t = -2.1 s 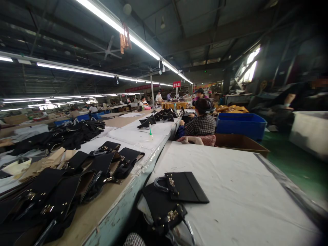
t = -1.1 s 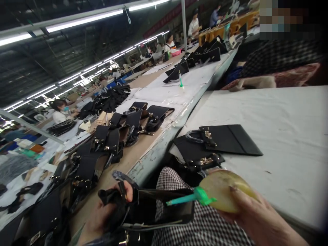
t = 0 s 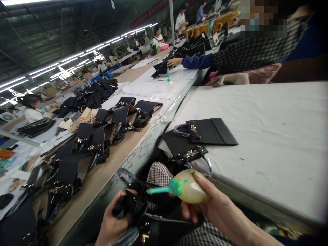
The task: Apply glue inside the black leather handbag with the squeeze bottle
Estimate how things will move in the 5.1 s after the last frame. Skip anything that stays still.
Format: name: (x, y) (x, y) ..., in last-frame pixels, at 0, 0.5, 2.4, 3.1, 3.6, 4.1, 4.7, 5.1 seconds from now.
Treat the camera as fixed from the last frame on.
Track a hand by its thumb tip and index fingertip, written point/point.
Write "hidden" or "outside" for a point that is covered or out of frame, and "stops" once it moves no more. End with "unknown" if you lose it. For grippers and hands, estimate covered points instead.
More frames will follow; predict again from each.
glue squeeze bottle with green nozzle: (190, 187) (176, 194) (176, 193) (186, 184) (193, 186) (204, 187) (188, 172) (196, 181)
black leather handbag: (156, 221) (160, 226) (151, 223) (156, 221) (156, 220) (152, 217) (149, 214) (150, 214)
right hand: (193, 174)/(177, 184) (179, 176)/(163, 182) (171, 193)/(173, 169) (183, 181)/(184, 165) (190, 183)/(193, 167) (203, 185)/(203, 170) (186, 176)/(187, 161) (192, 185)/(190, 167)

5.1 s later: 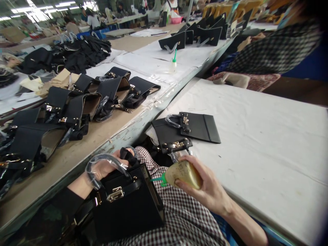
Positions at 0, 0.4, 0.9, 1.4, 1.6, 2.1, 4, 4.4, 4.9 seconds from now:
glue squeeze bottle with green nozzle: (183, 175) (181, 170) (188, 185) (190, 193) (193, 190) (191, 197) (187, 194) (190, 207) (197, 218)
black leather handbag: (126, 204) (128, 206) (127, 209) (127, 211) (127, 212) (129, 216) (128, 216) (126, 223) (126, 224)
left hand: (130, 166)/(132, 161) (131, 168)/(135, 162) (130, 170)/(134, 164) (132, 171)/(135, 164) (132, 172)/(136, 164) (133, 174)/(136, 166) outside outside outside
right hand: (178, 178)/(180, 160) (177, 173)/(182, 156) (182, 187)/(183, 168) (184, 197)/(183, 179) (186, 194)/(188, 174) (184, 201)/(183, 183) (185, 188)/(184, 185) (188, 203)/(186, 202) (194, 213)/(188, 204)

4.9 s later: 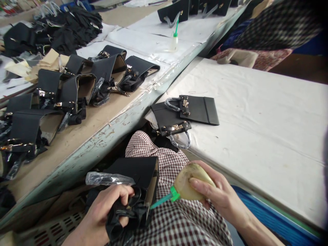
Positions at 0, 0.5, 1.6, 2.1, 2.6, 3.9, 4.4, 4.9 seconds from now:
glue squeeze bottle with green nozzle: (193, 183) (189, 177) (194, 180) (211, 161) (226, 151) (152, 141) (158, 130) (209, 141)
black leather handbag: (129, 191) (130, 190) (135, 184) (112, 185) (138, 145) hidden (137, 153) (138, 154)
left hand: (119, 211)/(122, 209) (122, 210)/(123, 208) (127, 197)/(125, 199) (105, 151)/(108, 150) (129, 117)/(131, 119) unknown
right hand: (190, 179)/(185, 174) (185, 172)/(183, 171) (196, 171)/(189, 176) (220, 154)/(210, 157) (231, 151)/(223, 141) (163, 124)/(145, 128) (163, 117)/(146, 127) (215, 126)/(190, 131)

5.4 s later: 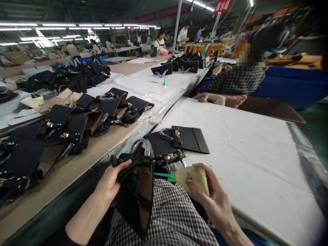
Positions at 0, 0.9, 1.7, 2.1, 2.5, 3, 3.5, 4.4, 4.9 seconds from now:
glue squeeze bottle with green nozzle: (191, 180) (185, 175) (184, 181) (182, 173) (178, 187) (176, 203) (175, 205) (177, 221) (178, 215)
black leather handbag: (137, 191) (136, 194) (135, 195) (134, 195) (134, 194) (133, 196) (129, 192) (105, 232) hidden
left hand: (130, 162)/(130, 162) (133, 164)/(131, 163) (133, 164)/(129, 164) (133, 165)/(128, 164) (131, 164)/(128, 164) (129, 164)/(126, 163) (119, 166)/(117, 164) (91, 237)/(83, 231) unknown
right hand: (189, 181)/(194, 168) (180, 174)/(186, 163) (182, 180)/(185, 172) (179, 173)/(185, 163) (175, 186)/(179, 175) (172, 202)/(175, 190) (171, 205)/(175, 191) (174, 222)/(176, 205) (177, 213)/(179, 200)

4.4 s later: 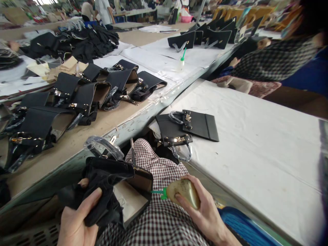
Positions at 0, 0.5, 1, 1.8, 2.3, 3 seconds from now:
glue squeeze bottle with green nozzle: (182, 193) (184, 188) (180, 183) (177, 199) (173, 210) (181, 197)
black leather handbag: (115, 191) hidden hidden (111, 203) (111, 203) (113, 199)
right hand: (179, 193)/(182, 180) (184, 187)/(186, 177) (176, 181)/(181, 171) (176, 193)/(175, 186) (173, 204)/(171, 192) (179, 195)/(181, 184)

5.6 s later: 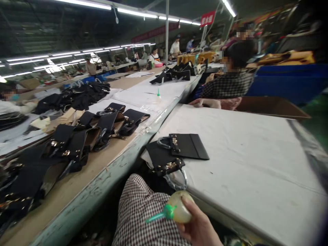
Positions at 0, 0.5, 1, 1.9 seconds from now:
glue squeeze bottle with green nozzle: (179, 208) hidden hidden (220, 212)
black leather handbag: (188, 146) (188, 146) (186, 132) (150, 200)

